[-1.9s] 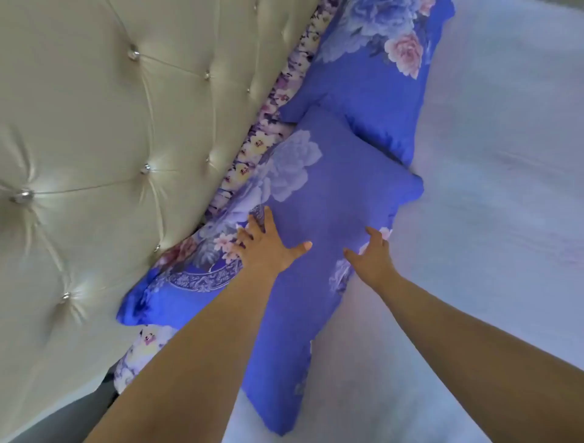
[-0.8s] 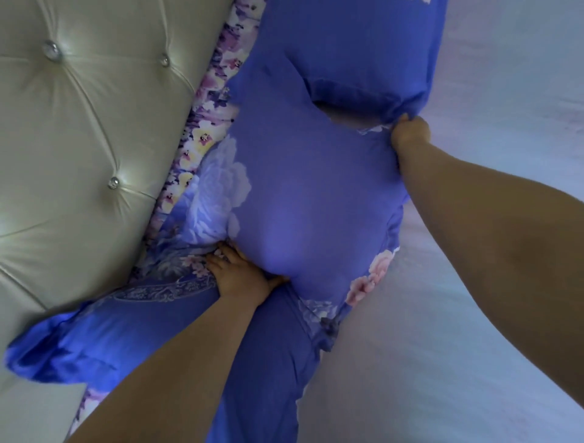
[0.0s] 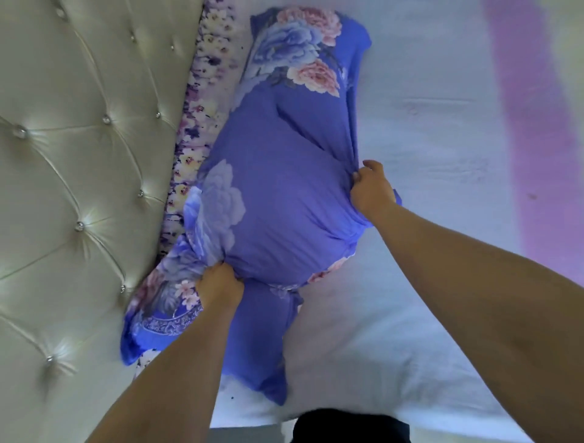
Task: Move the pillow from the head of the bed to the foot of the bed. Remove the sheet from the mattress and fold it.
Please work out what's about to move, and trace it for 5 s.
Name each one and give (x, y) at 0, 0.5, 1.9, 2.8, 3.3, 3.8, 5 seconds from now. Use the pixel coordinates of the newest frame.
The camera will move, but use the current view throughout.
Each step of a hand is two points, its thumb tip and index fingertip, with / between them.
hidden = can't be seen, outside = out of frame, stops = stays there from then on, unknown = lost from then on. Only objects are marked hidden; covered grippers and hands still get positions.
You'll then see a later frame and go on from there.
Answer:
blue floral pillow: (251, 260) (306, 339) outside outside outside outside outside
blue floral pillow: (310, 64) (452, 142) hidden outside outside outside outside
left hand: (233, 276)/(227, 274) (278, 361)/(272, 387) outside outside outside outside outside
right hand: (357, 178)/(358, 166) (568, 283)/(563, 287) unknown

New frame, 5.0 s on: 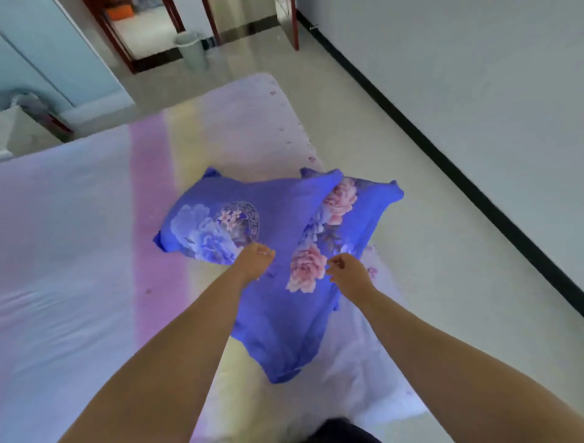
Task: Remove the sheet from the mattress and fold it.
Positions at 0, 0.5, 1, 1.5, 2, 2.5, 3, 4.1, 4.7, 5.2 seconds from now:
lilac floral bed sheet: (119, 247) (119, 247) (119, 247) (119, 247) (119, 247) (119, 247) (119, 247) (419, 340) (387, 326) (414, 329)
left hand: (272, 255)/(271, 257) (372, 330)/(369, 328) (420, 398)/(422, 371) (435, 399)/(443, 367) (462, 389)/(439, 371) (458, 387)/(437, 376) (443, 376)/(437, 375) (465, 377)/(464, 384) (446, 382)/(447, 370) (446, 340)/(451, 348)
right hand: (332, 270)/(328, 273) (400, 376)/(396, 377) outside (460, 407)/(459, 400) (443, 376)/(456, 389) (472, 412)/(462, 405) (456, 397)/(442, 396) (485, 375)/(472, 369) (518, 381)/(504, 377) (461, 344)/(452, 359)

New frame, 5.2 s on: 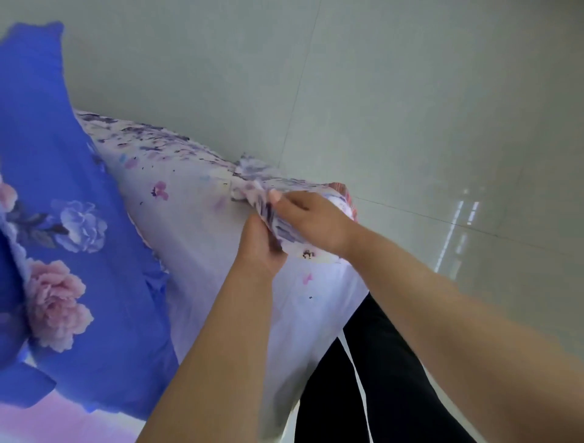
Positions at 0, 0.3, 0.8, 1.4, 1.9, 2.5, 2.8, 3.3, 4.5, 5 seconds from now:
lilac floral bed sheet: (210, 237) (212, 244) (252, 292) (215, 340) outside outside outside outside outside outside
left hand: (275, 193)/(295, 190) (275, 225)/(297, 228) (196, 259)/(203, 267) (70, 318)/(64, 292) (217, 372)/(215, 336) outside outside outside outside outside
right hand: (273, 193)/(282, 225) (332, 207)/(327, 214) (286, 233)/(293, 243) (258, 281)/(284, 242) (243, 308)/(248, 281) outside outside outside outside outside

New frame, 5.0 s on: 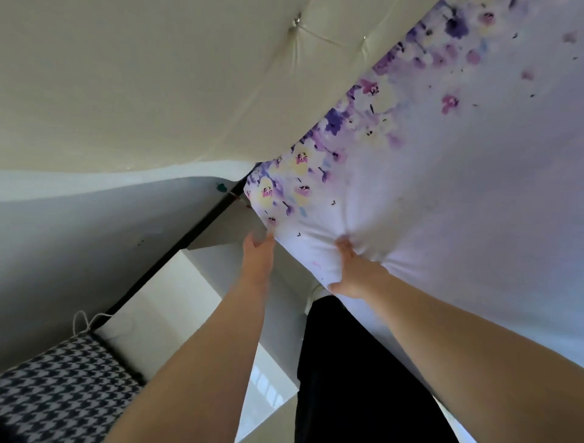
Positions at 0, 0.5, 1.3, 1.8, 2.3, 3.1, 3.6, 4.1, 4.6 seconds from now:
lilac floral bed sheet: (465, 183) (452, 195) (438, 194) (438, 199) (445, 200) (486, 182) (534, 233) (582, 312) outside
left hand: (272, 233)/(258, 234) (283, 179)/(264, 186) (304, 191)/(300, 171) (257, 188)/(259, 190) (319, 185)/(315, 188) (260, 194)/(261, 201) (300, 225)/(278, 253) (312, 299)/(303, 298) (339, 301)/(314, 300)
right hand: (330, 288)/(340, 236) (317, 256)/(340, 218) (339, 221)/(351, 192) (322, 223)/(334, 185) (330, 224)/(325, 224) (404, 242)/(406, 245) (420, 241)/(467, 259) (453, 329)/(447, 334) (469, 398)/(463, 394)

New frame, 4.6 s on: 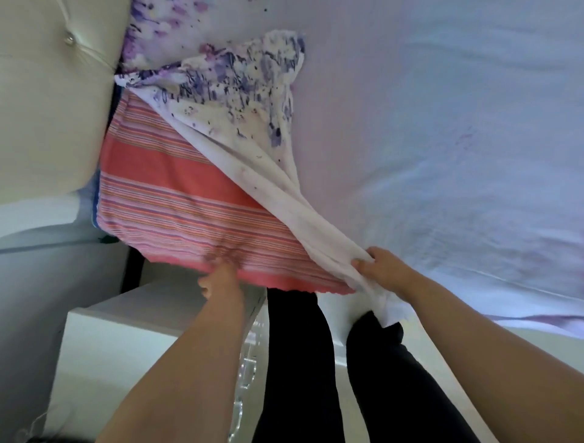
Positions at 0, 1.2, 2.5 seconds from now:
lilac floral bed sheet: (429, 146) outside hidden
left hand: (227, 259)/(217, 273) outside unknown

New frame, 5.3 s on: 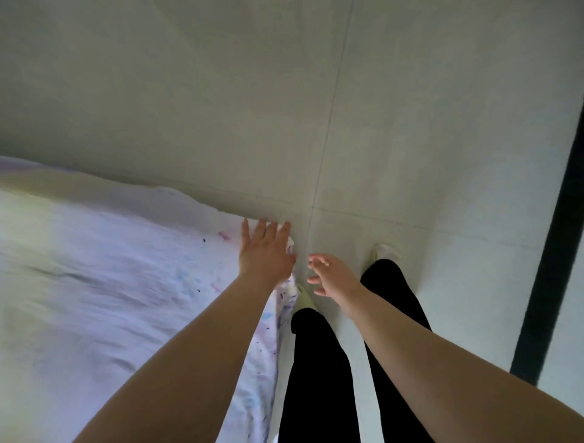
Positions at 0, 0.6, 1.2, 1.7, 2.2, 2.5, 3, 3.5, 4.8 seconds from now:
lilac floral bed sheet: (109, 301) (108, 300) (113, 299) (140, 290) (121, 307) (102, 320) (16, 349) outside outside
left hand: (295, 248)/(284, 220) (245, 283)/(234, 290) (251, 268)/(242, 239) (287, 282)/(288, 245) (317, 285)/(291, 237) (255, 253)/(257, 241) (143, 276)/(138, 259) (66, 381)/(54, 349) outside
right hand: (316, 260)/(307, 258) (248, 258)/(259, 285) (350, 237)/(339, 250) (388, 220)/(375, 230) (281, 176)/(290, 194) (256, 211)/(258, 205) (262, 233)/(278, 225) (146, 271)/(174, 262) outside

